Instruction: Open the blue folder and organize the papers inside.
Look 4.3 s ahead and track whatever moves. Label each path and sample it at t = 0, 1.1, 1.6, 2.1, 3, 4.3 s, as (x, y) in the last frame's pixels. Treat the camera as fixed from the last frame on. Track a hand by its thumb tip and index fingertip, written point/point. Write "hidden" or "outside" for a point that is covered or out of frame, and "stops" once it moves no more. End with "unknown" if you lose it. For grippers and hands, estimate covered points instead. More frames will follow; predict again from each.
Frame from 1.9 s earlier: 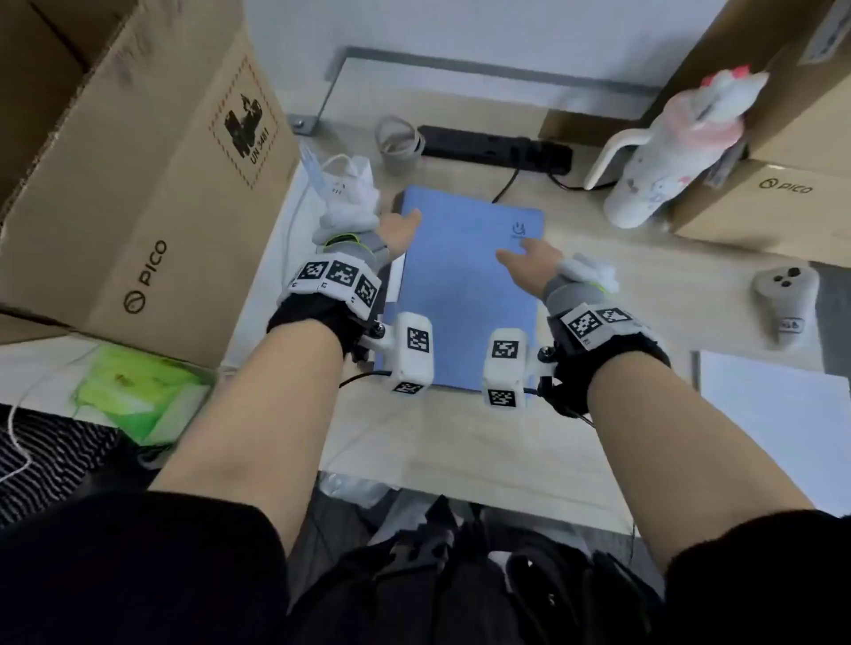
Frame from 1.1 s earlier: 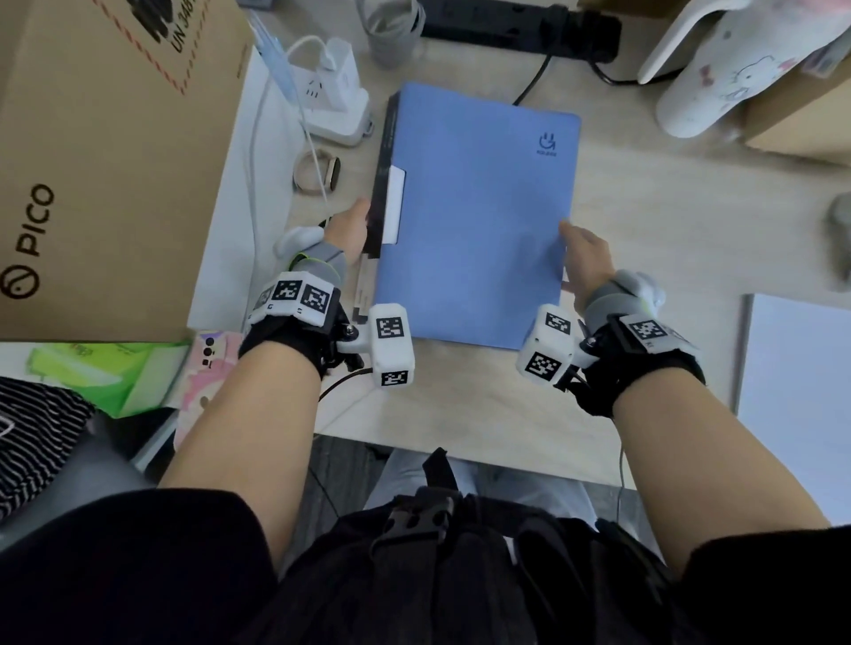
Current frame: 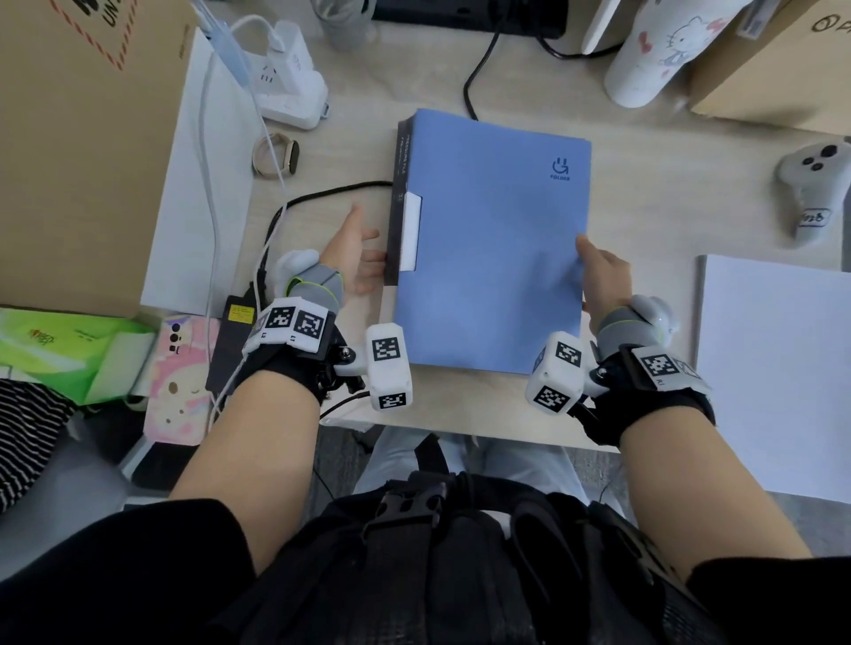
blue folder with white clip: (491, 243) (602, 337) (598, 338) (598, 353) (602, 362) (638, 309)
left hand: (358, 203)/(380, 229) (486, 283)/(490, 308) (484, 280)/(487, 296) (515, 307)/(514, 323) (526, 349)/(528, 325) (528, 310)/(532, 266)
right hand: (574, 235)/(566, 262) (686, 327)/(681, 357) (685, 323)/(674, 345) (699, 337)/(692, 350) (679, 357)/(678, 345) (713, 340)/(751, 301)

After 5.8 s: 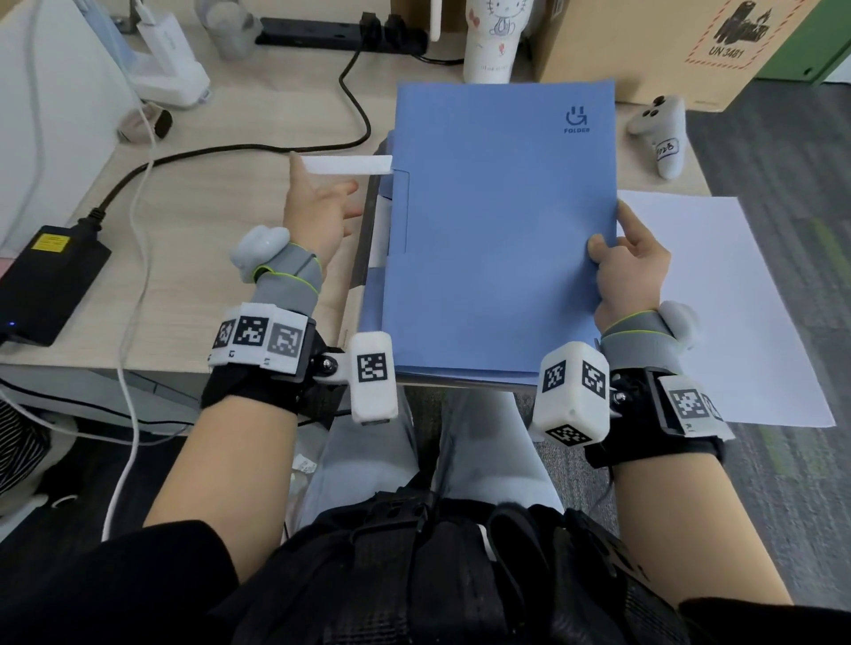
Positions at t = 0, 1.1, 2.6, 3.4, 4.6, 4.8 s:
blue folder with white clip: (501, 226) (508, 257) (389, 248) (390, 245) (409, 255) (414, 254)
left hand: (340, 190)/(303, 152) (445, 257)/(453, 259) (105, 204)/(120, 187) (241, 231)/(226, 210) (389, 271)/(375, 203) (394, 270)/(378, 201)
right hand: (593, 250)/(609, 205) (639, 263)/(617, 233) (289, 265)/(311, 208) (356, 227)/(361, 212) (399, 258)/(400, 208) (400, 260)/(403, 210)

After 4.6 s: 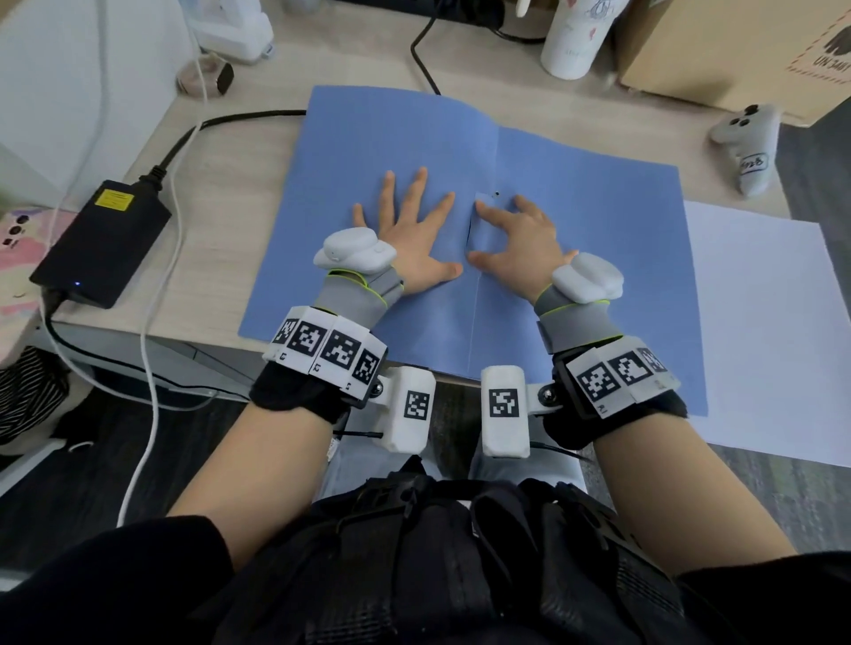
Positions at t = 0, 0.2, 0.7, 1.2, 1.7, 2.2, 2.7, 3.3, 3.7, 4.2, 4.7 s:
blue folder with white clip: (479, 250) (482, 250) (478, 237) (451, 232) stops
white paper sheets: (769, 326) (769, 326) (769, 326) (769, 326) (728, 319) (728, 317) (746, 295) (752, 305) (763, 294) (762, 304) outside
left hand: (461, 267)/(452, 192) (466, 266)/(455, 190) (518, 227)/(507, 174) (665, 292)/(667, 261) (730, 338)/(722, 325) (718, 327)/(716, 317) (788, 285)/(757, 306) (797, 305)/(779, 316) (775, 299)/(780, 313) (793, 279)/(795, 285) (704, 255)/(701, 241)
right hand: (471, 253)/(476, 200) (470, 255)/(477, 201) (543, 209)/(541, 185) (751, 265)/(740, 254) (766, 337)/(846, 325) (795, 350)/(847, 320) (813, 319)/(806, 296) (821, 341)/(847, 349) (833, 334)/outside outside/(834, 329) outside

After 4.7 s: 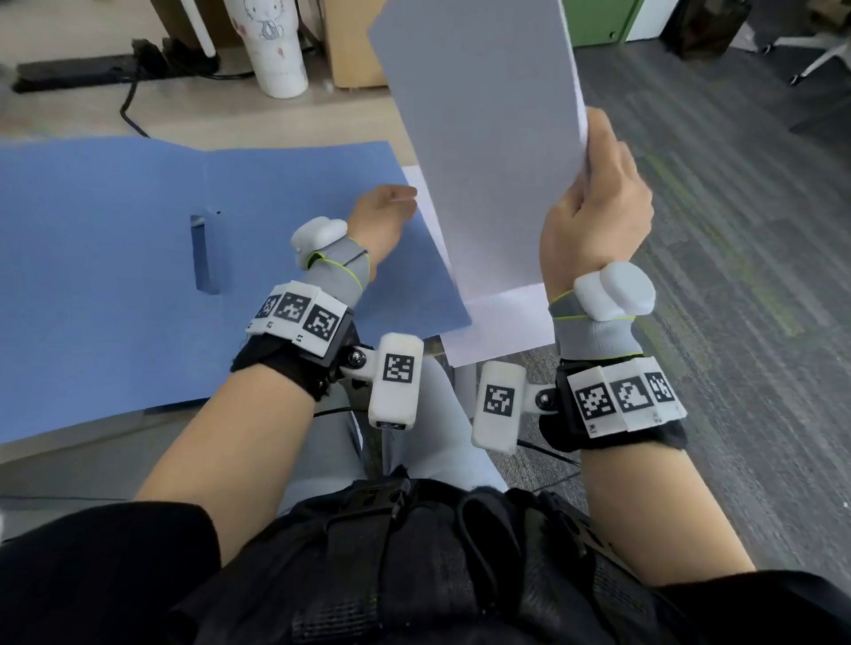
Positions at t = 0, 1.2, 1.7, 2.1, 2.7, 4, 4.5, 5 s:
white paper sheets: (489, 140) (353, 110) (309, 141) (309, 189) (308, 220) (312, 225) (308, 240) (305, 241)
left hand: (413, 204)/(416, 193) (213, 133)/(237, 152) (195, 166)/(220, 168) (186, 222)/(191, 207) (205, 245)/(205, 218) (194, 280)/(228, 240) (199, 284)/(232, 250) (195, 284)/(232, 249)
right hand: (590, 198)/(586, 108) (400, 171)/(407, 175) (371, 185)/(379, 187) (371, 237)/(379, 222) (370, 261)/(384, 253) (374, 265)/(390, 251) (368, 264)/(392, 238) (365, 262)/(384, 219)

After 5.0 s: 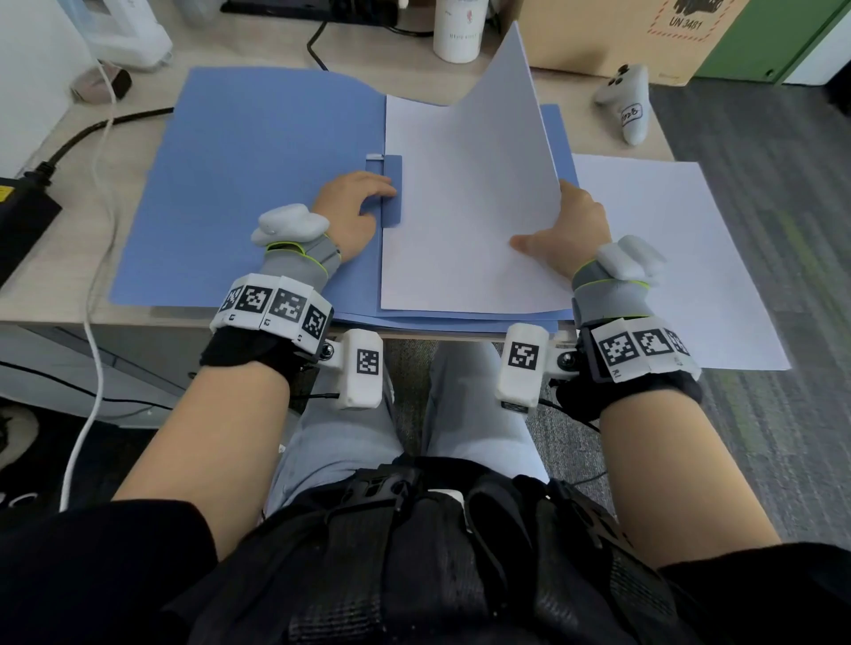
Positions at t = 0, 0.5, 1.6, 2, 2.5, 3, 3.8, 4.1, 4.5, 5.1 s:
blue folder with white clip: (372, 206) (367, 209) (288, 221) (252, 210) (429, 181) (512, 209) (485, 202) (477, 203) (477, 199) (475, 175)
left hand: (353, 214)/(390, 190) (368, 221)/(394, 194) (61, 187)/(81, 159) (115, 95)/(142, 46) (412, 143)/(433, 98) (488, 222)/(506, 198) (474, 226)/(486, 210) (420, 193)/(434, 174) (334, 151)/(349, 144) (328, 132)/(336, 129)
right hand: (513, 233)/(542, 197) (522, 244)/(552, 188) (320, 214)/(375, 227) (330, 191)/(382, 236) (449, 162)/(425, 175) (659, 152)/(575, 191) (539, 206)/(584, 174) (520, 200)/(571, 181) (550, 188)/(579, 152) (559, 169)/(585, 131)

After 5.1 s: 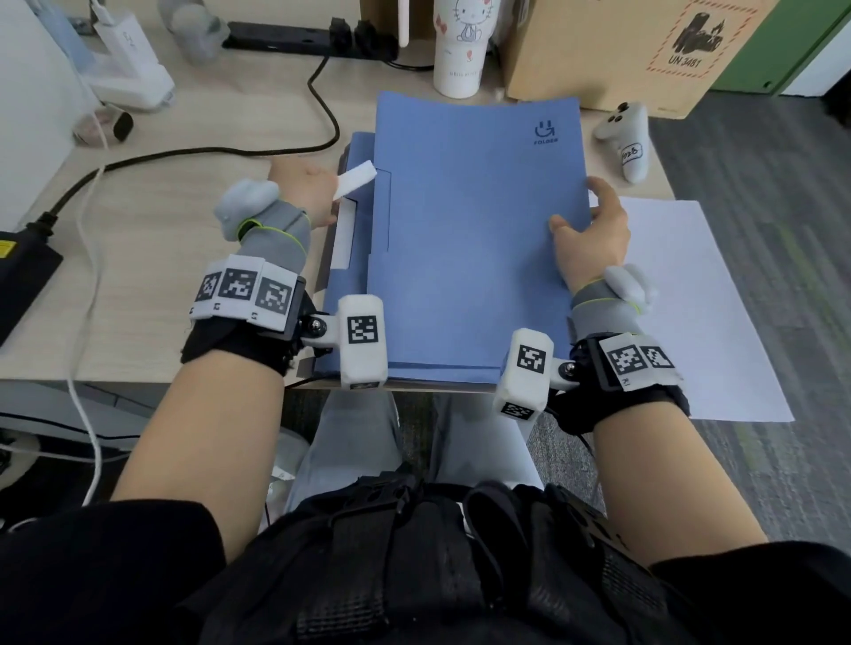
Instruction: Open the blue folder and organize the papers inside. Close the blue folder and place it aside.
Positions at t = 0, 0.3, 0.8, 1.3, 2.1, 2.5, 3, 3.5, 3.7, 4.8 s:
blue folder with white clip: (476, 233) (468, 231) (460, 212) (447, 199) (298, 183) (247, 152) (238, 152) stops
left hand: (329, 183)/(337, 183) (340, 182)/(349, 183) (318, 129)/(390, 174) (327, 132)/(384, 164) (196, 195)/(208, 182) (154, 169)/(170, 151) (154, 162)/(159, 150) (170, 166)/(158, 161) (205, 159)/(193, 151) (373, 227)/(369, 218)
right hand: (559, 217)/(585, 178) (551, 219)/(570, 182) (550, 218)/(567, 180) (533, 206)/(551, 169) (361, 181)/(387, 139) (303, 151)/(328, 119) (269, 164)/(316, 147) (262, 162)/(307, 135) (257, 143)/(296, 119) (463, 242)/(490, 207)

